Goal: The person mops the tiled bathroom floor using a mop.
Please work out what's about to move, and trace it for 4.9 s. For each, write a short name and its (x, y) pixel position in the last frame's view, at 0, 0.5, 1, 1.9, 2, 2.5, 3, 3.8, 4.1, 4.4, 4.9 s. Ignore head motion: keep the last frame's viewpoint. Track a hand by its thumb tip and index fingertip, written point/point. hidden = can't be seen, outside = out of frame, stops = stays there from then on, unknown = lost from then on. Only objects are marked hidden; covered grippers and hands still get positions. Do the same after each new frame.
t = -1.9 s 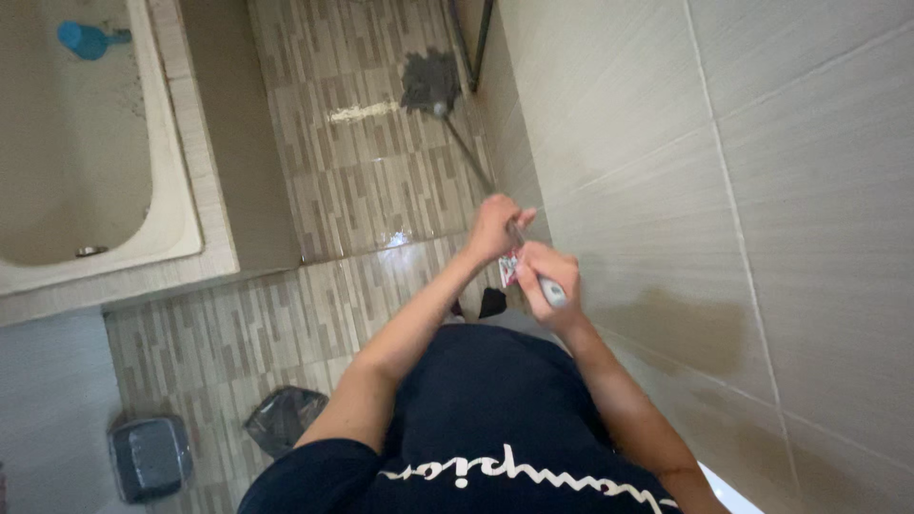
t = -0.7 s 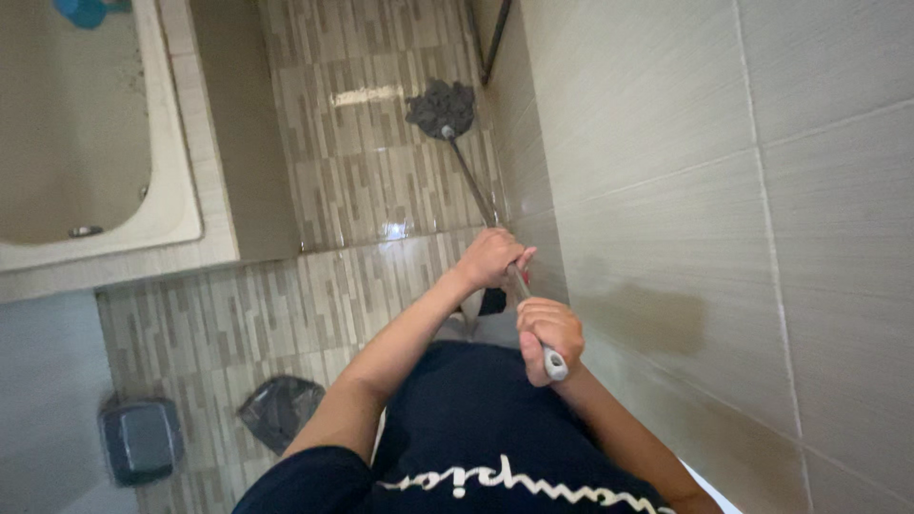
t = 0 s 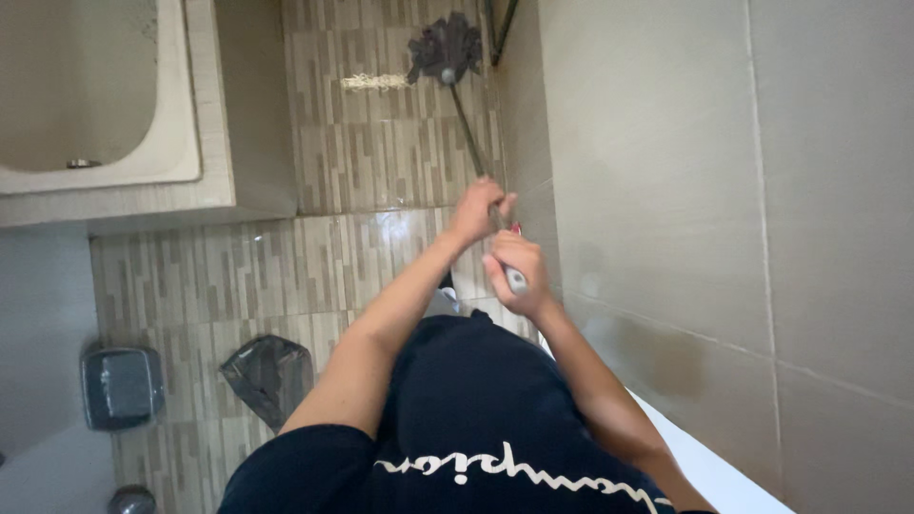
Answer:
grey string mop with long handle: (467, 130) (490, 186) (496, 204) (464, 207) (466, 238) (457, 269) (419, 257) (367, 260) (363, 319) (356, 361) (336, 273)
left hand: (514, 198)/(498, 205) (528, 259)/(514, 270) (544, 258)/(531, 267) (509, 266)/(503, 272) (524, 280)/(513, 291) (506, 318)/(500, 321) (481, 302)/(466, 311) (426, 315)/(416, 315) (445, 358)/(428, 366) (438, 406)/(420, 413) (403, 320)/(387, 324)
right hand: (488, 260)/(500, 265) (512, 342)/(524, 346) (541, 348)/(550, 353) (509, 356)/(525, 360) (535, 392)/(551, 397) (505, 435)/(526, 442) (456, 414)/(470, 421) (390, 409)/(393, 418) (406, 484)/(411, 486) outside (346, 420)/(360, 431)

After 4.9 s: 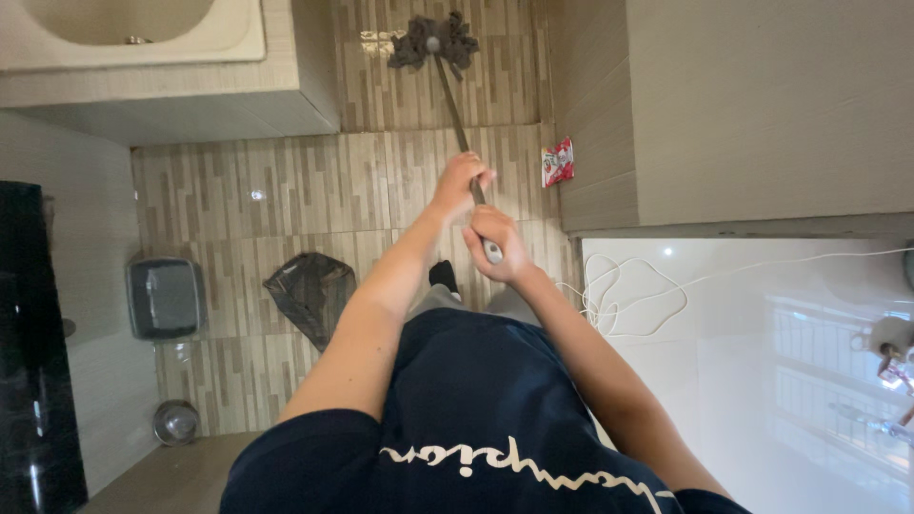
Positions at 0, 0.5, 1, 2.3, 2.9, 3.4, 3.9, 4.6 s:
grey string mop with long handle: (450, 100) (501, 171) (517, 134) (567, 189) (573, 167) (584, 172) (606, 199) (607, 164)
left hand: (494, 177)/(477, 182) (547, 247)/(527, 256) (557, 208)/(533, 213) (602, 262)/(581, 270) (605, 247)/(584, 251) (613, 243)/(596, 249) (648, 274)/(616, 281) (627, 203)/(604, 213)
right hand: (466, 230)/(479, 240) (537, 321)/(548, 334) (544, 264)/(556, 276) (611, 333)/(616, 345) (597, 315)/(613, 328) (622, 310)/(627, 319) (669, 360)/(670, 369) (642, 277)/(647, 289)

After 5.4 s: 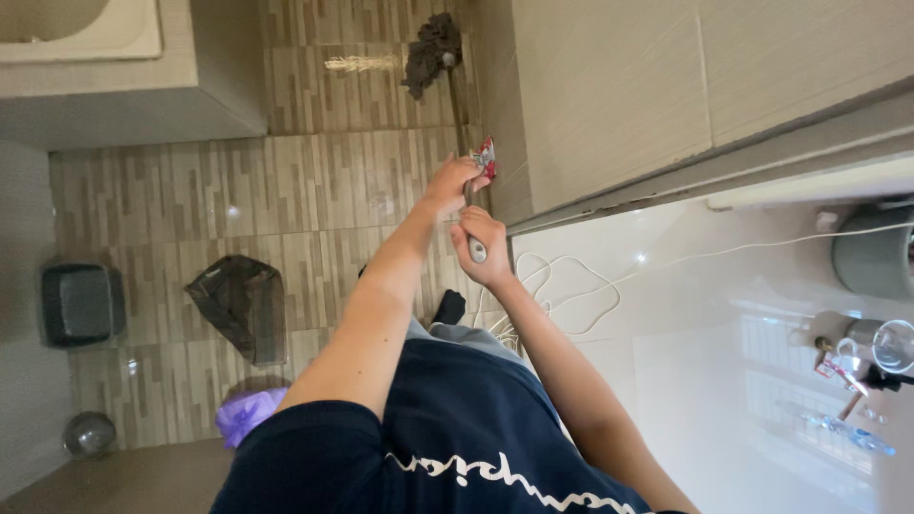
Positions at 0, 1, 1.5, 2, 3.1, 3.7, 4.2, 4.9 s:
grey string mop with long handle: (457, 110) (401, 94) (376, 111) (364, 118) (331, 109) (314, 69) (308, 89) (273, 104)
left hand: (490, 183)/(473, 184) (448, 174)/(427, 181) (434, 189)/(423, 193) (445, 209)/(433, 199) (429, 173)/(403, 193) (407, 129)/(382, 147) (384, 168)/(366, 184) (386, 175)/(366, 197)
right hand: (456, 228)/(467, 236) (409, 224)/(422, 231) (400, 241)/(412, 248) (407, 225)/(424, 241) (375, 220)/(387, 226) (354, 152)/(358, 160) (339, 214)/(351, 229) (320, 206)/(334, 234)

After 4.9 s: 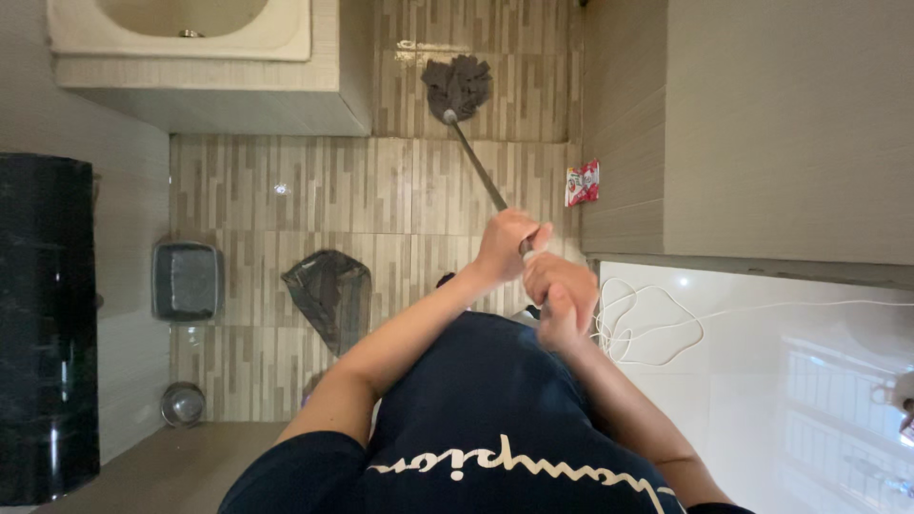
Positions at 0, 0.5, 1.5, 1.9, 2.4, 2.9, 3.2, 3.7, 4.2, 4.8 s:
grey string mop with long handle: (476, 163) (448, 112) (437, 177) (448, 252) (405, 181) (365, 226) (348, 163) (323, 210) (336, 149) (327, 161)
left hand: (550, 230)/(523, 247) (490, 184)/(474, 190) (475, 262)/(467, 264) (510, 321)/(495, 324) (455, 263)/(446, 261) (449, 291)/(433, 303) (410, 252)/(404, 250) (409, 297)/(396, 305) (386, 254)/(377, 252) (405, 280)/(390, 285)
right hand: (556, 285)/(543, 303) (471, 229)/(471, 237) (467, 309)/(465, 316) (504, 394)/(506, 404) (428, 317)/(431, 322) (404, 367)/(414, 376) (382, 301)/(388, 306) (359, 369)/(366, 380) (351, 296)/(352, 299) (352, 360)/(362, 363)

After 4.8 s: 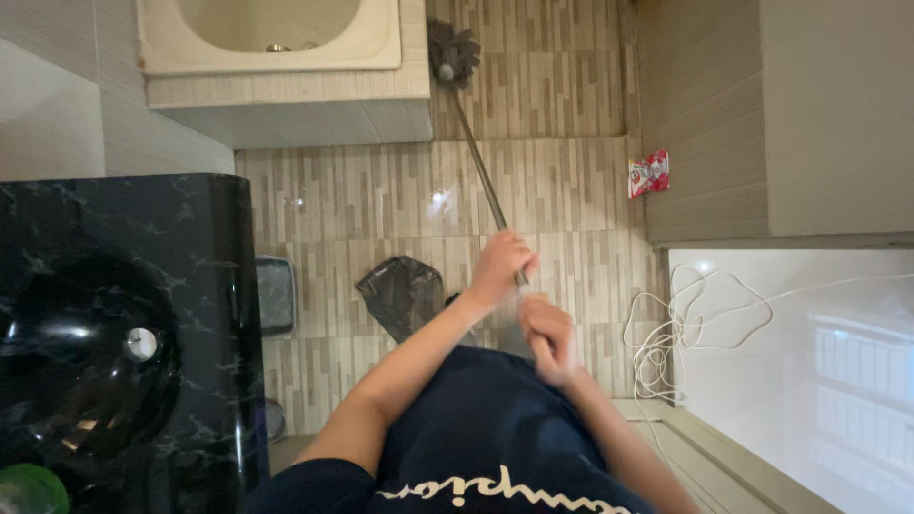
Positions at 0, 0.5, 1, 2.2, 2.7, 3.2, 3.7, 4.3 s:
grey string mop with long handle: (474, 151) (468, 102) (493, 68) (536, 102) (498, 22) outside (506, 25) (528, 31)
left hand: (539, 262)/(523, 268) (513, 194)/(503, 196) (550, 164)/(530, 176) (589, 191)/(573, 204) (537, 117)/(528, 125) (538, 100)/(535, 88) (562, 119)/(549, 129) (589, 133)/(567, 144)
right hand: (530, 338)/(539, 341) (510, 230)/(515, 232) (545, 206)/(551, 212) (602, 248)/(602, 246) (541, 161)/(542, 158) (540, 127)/(537, 127) (564, 164)/(567, 163) (591, 177)/(593, 177)

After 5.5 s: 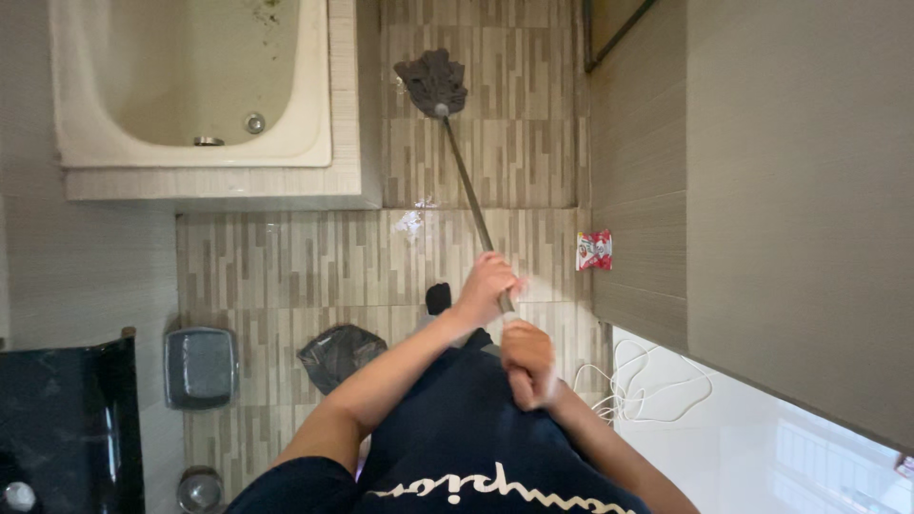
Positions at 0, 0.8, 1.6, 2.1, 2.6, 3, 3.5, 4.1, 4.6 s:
grey string mop with long handle: (466, 181) (477, 172) (477, 123) (498, 165) (497, 109) (530, 175) (515, 96) (551, 162) (565, 115)
left hand: (526, 284)/(508, 294) (552, 285)/(519, 287) (529, 225)/(513, 224) (542, 259)/(551, 254) (526, 199)/(518, 198) (584, 284)/(563, 290) (535, 192)/(526, 192) (578, 255)/(560, 266) (588, 214)/(571, 212)
right hand: (513, 370)/(516, 369) (543, 350)/(546, 353) (516, 266)/(520, 271) (538, 325)/(542, 327) (526, 247)/(525, 248) (582, 365)/(586, 365) (528, 245)/(529, 242) (571, 339)/(574, 335) (591, 266)/(592, 269)

